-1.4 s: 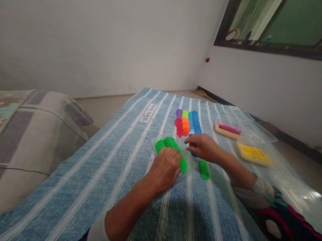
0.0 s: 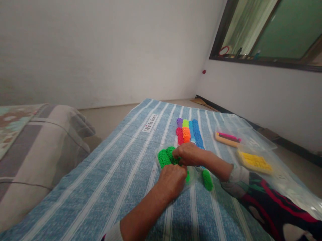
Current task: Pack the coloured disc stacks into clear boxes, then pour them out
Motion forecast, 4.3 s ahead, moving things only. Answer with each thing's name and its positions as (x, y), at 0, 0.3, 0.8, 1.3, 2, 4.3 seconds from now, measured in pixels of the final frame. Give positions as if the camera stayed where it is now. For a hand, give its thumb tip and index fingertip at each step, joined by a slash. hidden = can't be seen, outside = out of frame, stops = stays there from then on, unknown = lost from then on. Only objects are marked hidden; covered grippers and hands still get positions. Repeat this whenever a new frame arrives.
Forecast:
short green disc stack: (176, 159) (176, 159) (177, 161) (180, 161) (192, 155) (179, 178)
left hand: (181, 176)/(182, 174) (183, 176)/(183, 176) (187, 177)/(189, 180) (194, 181)/(196, 183) (189, 175)/(192, 176) unknown
right hand: (183, 161)/(179, 161) (183, 162)/(180, 161) (183, 163)/(179, 164) (185, 160)/(185, 159) (194, 156)/(196, 152) (183, 180)/(178, 178)

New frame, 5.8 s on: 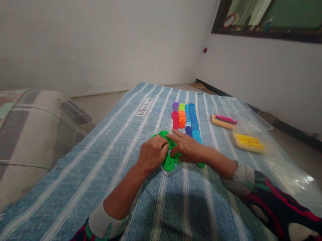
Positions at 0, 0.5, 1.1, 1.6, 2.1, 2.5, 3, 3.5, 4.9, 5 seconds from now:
long green disc stack: (201, 165) (201, 165) (201, 165) (201, 165) (200, 158) (200, 158) (200, 158) (201, 148) (178, 155) (178, 155)
left hand: (166, 145)/(166, 148) (169, 151)/(169, 150) (170, 151)/(168, 150) (176, 149)/(174, 150) (173, 149)/(174, 151) (174, 150)/(174, 151) (174, 149)/(174, 151) (173, 150)/(174, 151) (172, 153)/(173, 155) (172, 156)/(172, 158)
right hand: (179, 159)/(171, 157) (179, 157)/(173, 158) (177, 150)/(171, 146) (178, 148)/(174, 140) (203, 165)/(199, 149) (202, 165)/(199, 154) (201, 165)/(197, 158) (200, 154)/(196, 150) (185, 151)/(183, 151) (186, 152)/(184, 153)

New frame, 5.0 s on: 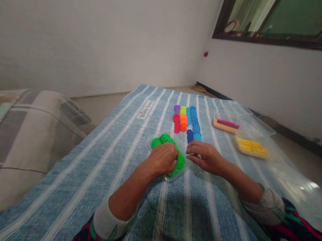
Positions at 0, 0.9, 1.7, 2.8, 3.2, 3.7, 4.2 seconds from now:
clear plastic box of green discs: (169, 157) (169, 157) (169, 158) (168, 158) (168, 159) (169, 156) (177, 160)
left hand: (174, 160)/(173, 163) (163, 142)/(167, 145) (160, 137)/(162, 134) (157, 135)/(158, 134) (158, 136)/(159, 136) (158, 135)/(158, 137) (163, 138)/(161, 143)
right hand: (189, 157)/(186, 157) (191, 157)/(190, 159) (174, 156)/(176, 150) (176, 148)/(174, 141) (184, 156)/(182, 150) (183, 156)/(182, 151) (196, 157)/(189, 151)

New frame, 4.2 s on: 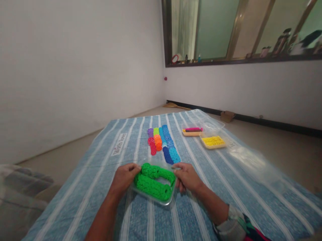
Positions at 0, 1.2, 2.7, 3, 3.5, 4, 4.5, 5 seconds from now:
clear plastic box of green discs: (155, 183) (191, 142) (195, 138) (196, 137) (199, 136) (199, 136) (206, 128) (206, 128)
left hand: (141, 168)/(142, 174) (181, 136)/(181, 138) (182, 135)/(182, 138) (181, 136)/(181, 139) (180, 136)/(180, 139) (178, 135)/(178, 133) (179, 139)/(177, 136) (180, 137)/(179, 135)
right hand: (174, 173)/(169, 170) (201, 152)/(200, 150) (199, 153)/(202, 148) (200, 154)/(201, 149) (200, 153)/(202, 148) (201, 154)/(202, 149) (209, 158)/(206, 155) (270, 165)/(274, 167)

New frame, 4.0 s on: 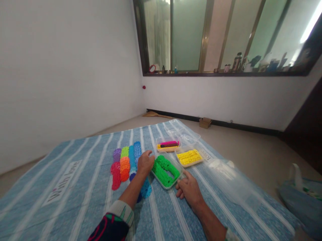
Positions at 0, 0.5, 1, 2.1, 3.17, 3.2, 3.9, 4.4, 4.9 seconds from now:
clear plastic lid: (232, 181) (232, 181) (232, 181) (229, 182) (218, 188) (219, 188) (219, 201) (205, 192) (194, 164)
left hand: (153, 156)/(153, 153) (153, 162)/(152, 158) (154, 161)/(153, 157) (166, 163)/(167, 162) (201, 189)/(192, 180) (201, 189)/(192, 181) (197, 186)/(195, 182) (187, 172)/(184, 175) (176, 162)/(174, 164)
right hand: (178, 180)/(180, 171) (187, 184)/(185, 179) (246, 182)/(250, 181) (253, 183)/(249, 186) (239, 185)/(234, 182) (239, 185)/(234, 182) (240, 194)/(235, 192) (233, 214)/(215, 193) (215, 161)/(215, 156)

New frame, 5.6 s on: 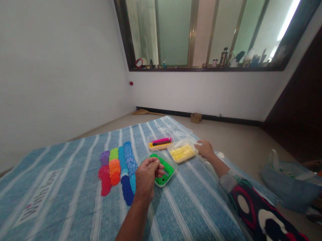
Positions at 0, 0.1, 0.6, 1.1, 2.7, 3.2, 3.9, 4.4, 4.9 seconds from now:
clear plastic box of green discs: (163, 169) (163, 169) (163, 169) (159, 170) (180, 148) stops
clear plastic lid: (183, 149) (182, 149) (192, 146) stops
left hand: (161, 161)/(159, 160) (160, 160)/(158, 160) (146, 161)/(144, 159) (143, 162)/(142, 156) (167, 140)/(166, 138) (165, 142)/(165, 141) (156, 152)/(157, 150) (153, 151)/(155, 150) (136, 166)/(138, 165)
right hand: (195, 145)/(197, 142) (196, 145)/(198, 142) (206, 168)/(208, 168) (173, 171)/(175, 165) (195, 145)/(196, 145) (205, 182)/(204, 173) (197, 212)/(197, 188) (180, 236)/(178, 205) (194, 217)/(187, 197)

